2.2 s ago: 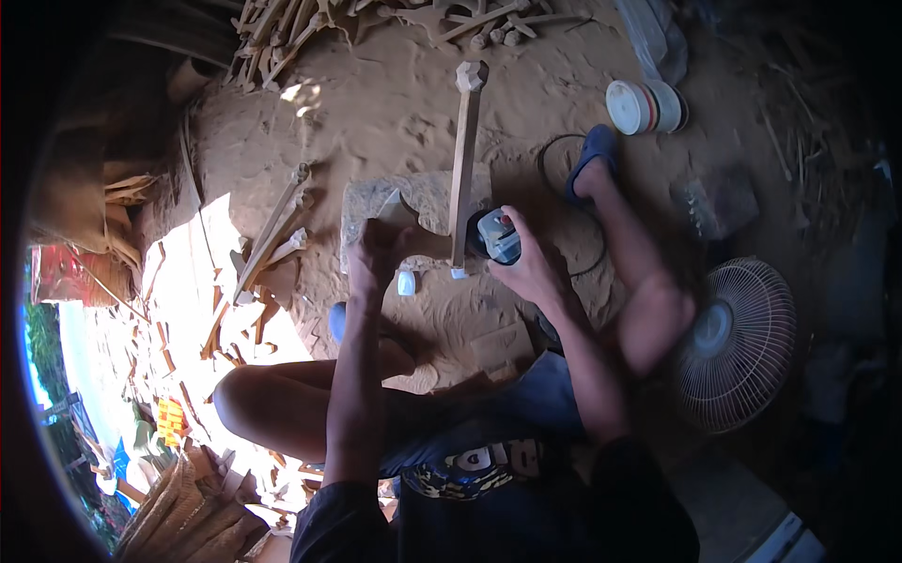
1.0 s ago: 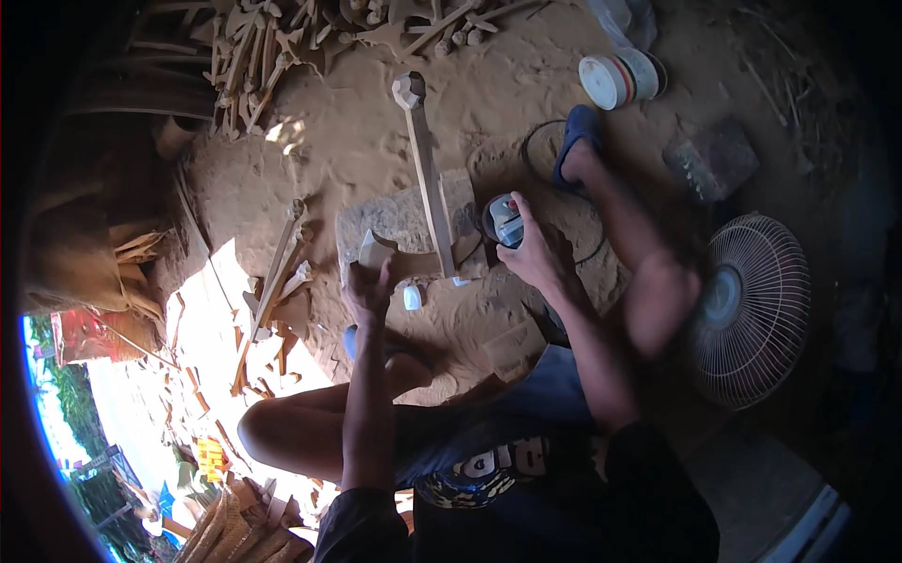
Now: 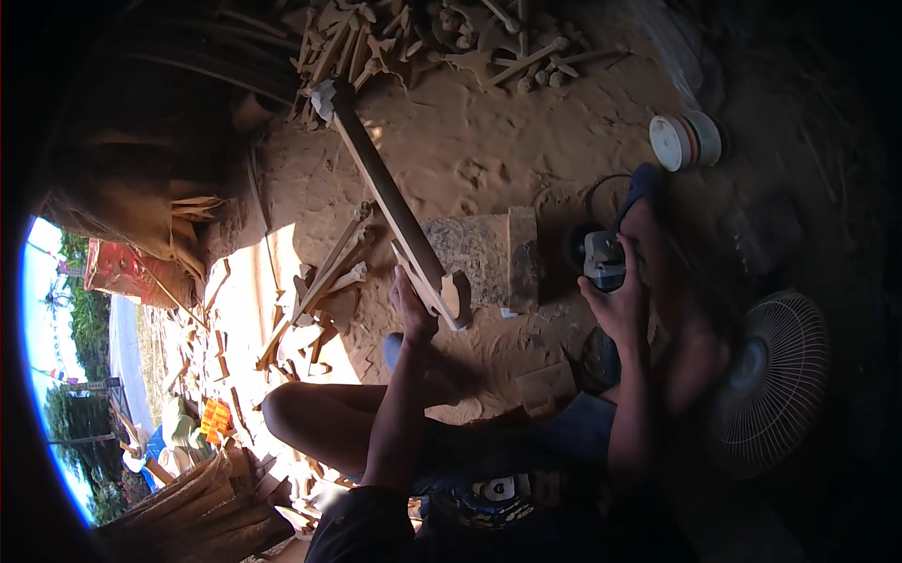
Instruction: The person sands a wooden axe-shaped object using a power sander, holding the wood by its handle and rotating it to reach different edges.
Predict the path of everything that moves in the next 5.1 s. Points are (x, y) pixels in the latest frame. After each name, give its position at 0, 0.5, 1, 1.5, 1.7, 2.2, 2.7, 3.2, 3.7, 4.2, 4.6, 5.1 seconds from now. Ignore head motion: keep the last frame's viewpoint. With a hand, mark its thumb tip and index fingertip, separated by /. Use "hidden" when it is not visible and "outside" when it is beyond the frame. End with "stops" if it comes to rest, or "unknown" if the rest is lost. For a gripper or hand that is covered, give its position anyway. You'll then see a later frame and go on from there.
wooden axe with knobbed handle: (409, 242) (479, 257) (494, 260) (499, 262) (501, 261) (503, 265) (502, 267) (505, 269) (507, 266) (506, 267) (506, 267) (495, 269)
blue and silver power sander: (603, 262) (590, 265) (567, 280) (553, 305) (549, 304) (550, 298) (560, 266) (581, 257) (581, 258) (553, 299) (545, 311) (597, 280)
left hand: (398, 269)/(424, 278) (430, 278)/(428, 291) (490, 298)/(492, 270) (501, 307)/(500, 295) (497, 307)/(498, 294) (497, 308)/(497, 296) (491, 309)/(493, 299) (489, 307)/(492, 301) (489, 308)/(492, 302) (490, 309)/(492, 302) (490, 310)/(492, 302) (483, 307)/(488, 299)
right hand: (585, 281)/(621, 234) (571, 283)/(608, 236) (553, 302)/(580, 251) (548, 328)/(557, 280) (544, 327)/(552, 280) (546, 319)/(554, 271) (549, 284)/(565, 234) (569, 273)/(581, 230) (568, 277)/(579, 232) (547, 322)/(558, 266) (541, 335)/(550, 284) (572, 292)/(618, 255)

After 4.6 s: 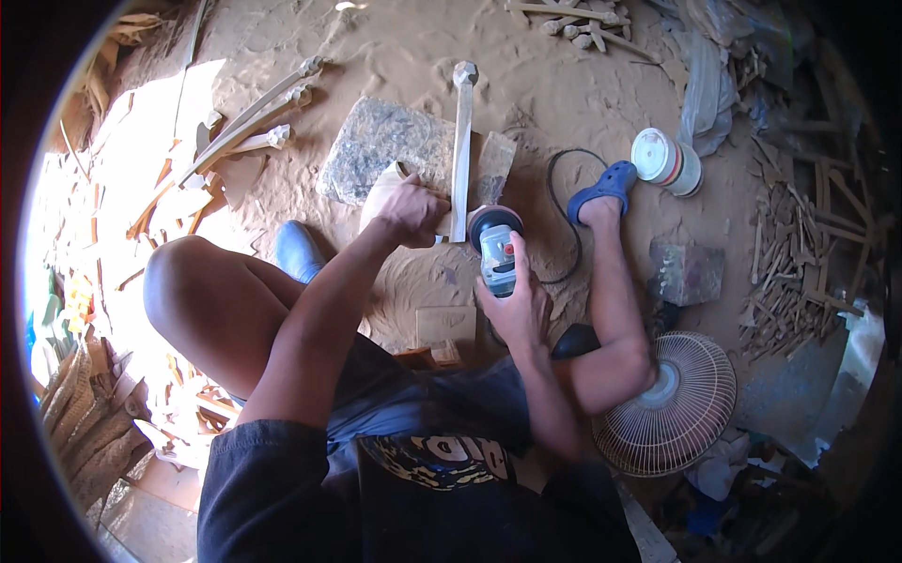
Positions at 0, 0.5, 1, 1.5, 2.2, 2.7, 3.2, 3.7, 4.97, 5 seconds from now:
wooden axe with knobbed handle: (459, 190) (448, 188) (413, 76) (443, 187) (449, 222) stops
blue and silver power sander: (499, 259) (567, 251) (586, 255) (606, 238) (488, 188) (482, 188) (495, 200) (480, 194) (527, 192) (526, 186)
left hand: (423, 230)/(428, 222) (418, 224)/(426, 217) (417, 87)/(413, 68) (422, 115)/(411, 116) (439, 164)/(427, 182) (440, 162)/(425, 185) (437, 162)/(424, 183) stops
right hand: (482, 281)/(517, 233) (539, 253)/(594, 236) (588, 252)/(579, 241) (585, 237)/(630, 230) (471, 219)/(513, 165) (468, 218)/(503, 163) (480, 225)/(524, 174) (466, 223)/(504, 169) (503, 210)/(552, 163) (506, 203)/(551, 153)

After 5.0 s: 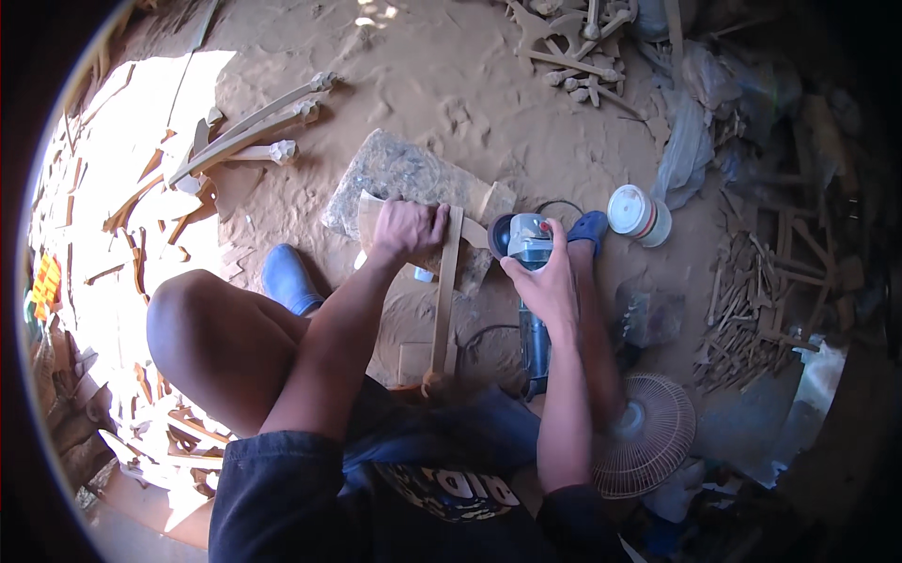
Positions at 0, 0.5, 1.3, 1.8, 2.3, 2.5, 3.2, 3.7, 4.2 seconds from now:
blue and silver power sander: (530, 246) (501, 215) (540, 261) (511, 267) (482, 271) (477, 271) (504, 291) (500, 285) (525, 279)
right hand: (511, 260)/(554, 217) (491, 236)/(517, 183) (521, 269)/(554, 233) (493, 287)/(535, 239) (472, 302)/(499, 251) (464, 302)/(491, 250) (489, 314)/(525, 275) (483, 307)/(521, 269) (507, 295)/(550, 257)

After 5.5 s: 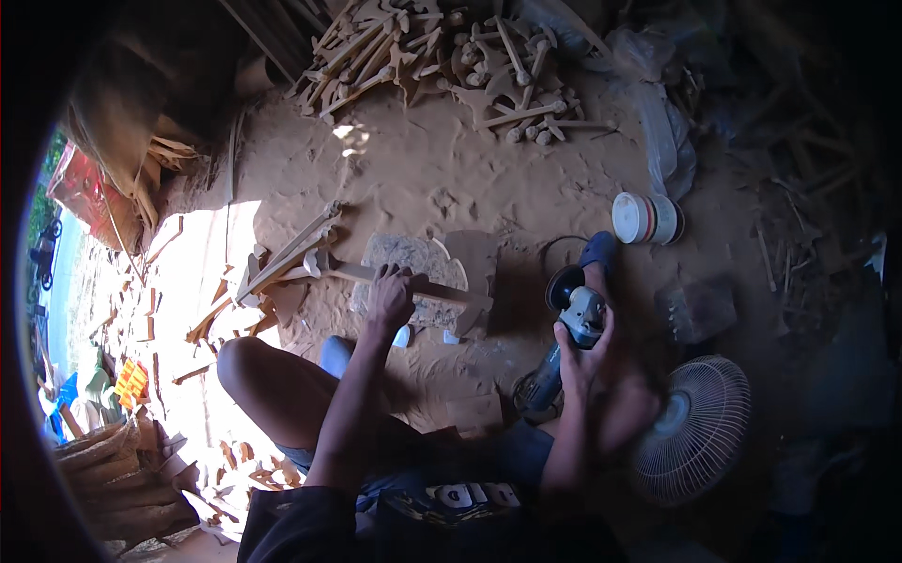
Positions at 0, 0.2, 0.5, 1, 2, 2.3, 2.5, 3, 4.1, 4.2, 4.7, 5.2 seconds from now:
wooden axe with knobbed handle: (419, 286) (424, 310) (434, 314) (433, 304) stops
blue and silver power sander: (579, 320) (567, 317) (527, 318) (481, 330) (508, 318) (525, 313) (487, 319) (471, 324) (468, 315) (466, 317) (495, 307) (494, 290)
left hand: (407, 293)/(424, 282) (401, 293)/(415, 285) (435, 287)/(415, 259) (428, 277)/(403, 246) stops
right hand: (558, 327)/(607, 305) (543, 328)/(589, 298) (512, 342)/(538, 293) (478, 353)/(487, 303) (500, 338)/(519, 292) (513, 329)/(538, 284) (480, 340)/(496, 291) (464, 347)/(479, 298) (463, 340)/(479, 291) (463, 341)/(478, 292) (486, 328)/(510, 284) (486, 308)/(508, 264)

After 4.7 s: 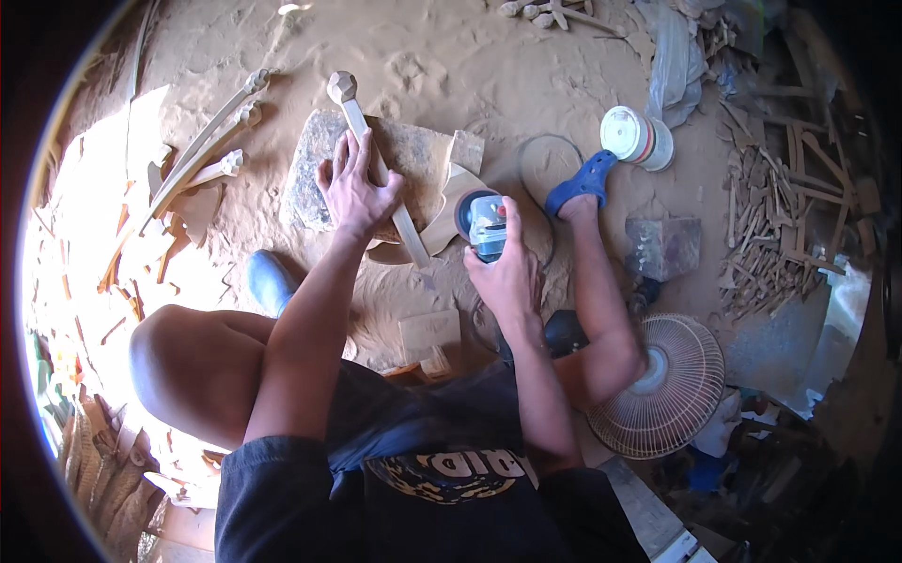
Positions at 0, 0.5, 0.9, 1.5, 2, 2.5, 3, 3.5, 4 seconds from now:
wooden axe with knobbed handle: (399, 211) (397, 208) (398, 209) (394, 212) (402, 211) (410, 210) (420, 188) (431, 202) (426, 206)
blue and silver power sander: (488, 227) (489, 204) (475, 190) (525, 239) (499, 233) (590, 271) (600, 248) (542, 148) (430, 112)
right hand: (474, 252)/(511, 200) (475, 227)/(512, 174) (462, 217)/(499, 163) (507, 257)/(553, 220) (480, 254)/(527, 208) (575, 271)/(615, 262) (585, 254)/(586, 240) (523, 166)/(571, 124) (431, 138)/(438, 81)

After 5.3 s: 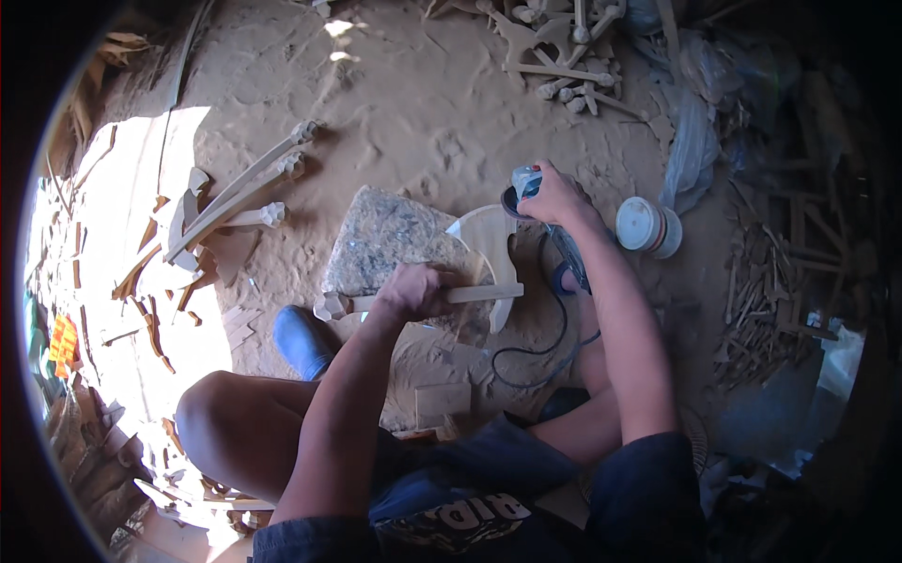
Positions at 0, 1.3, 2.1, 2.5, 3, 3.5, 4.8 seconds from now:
blue and silver power sander: (533, 190) (536, 197) (544, 198) (493, 230) (562, 215) (495, 240) (514, 243)
right hand: (526, 208)/(540, 167) (530, 215)/(550, 174) (534, 209)/(552, 171) (491, 253)/(509, 195) (543, 232)/(583, 181) (496, 264)/(510, 207) (505, 269)/(525, 218)

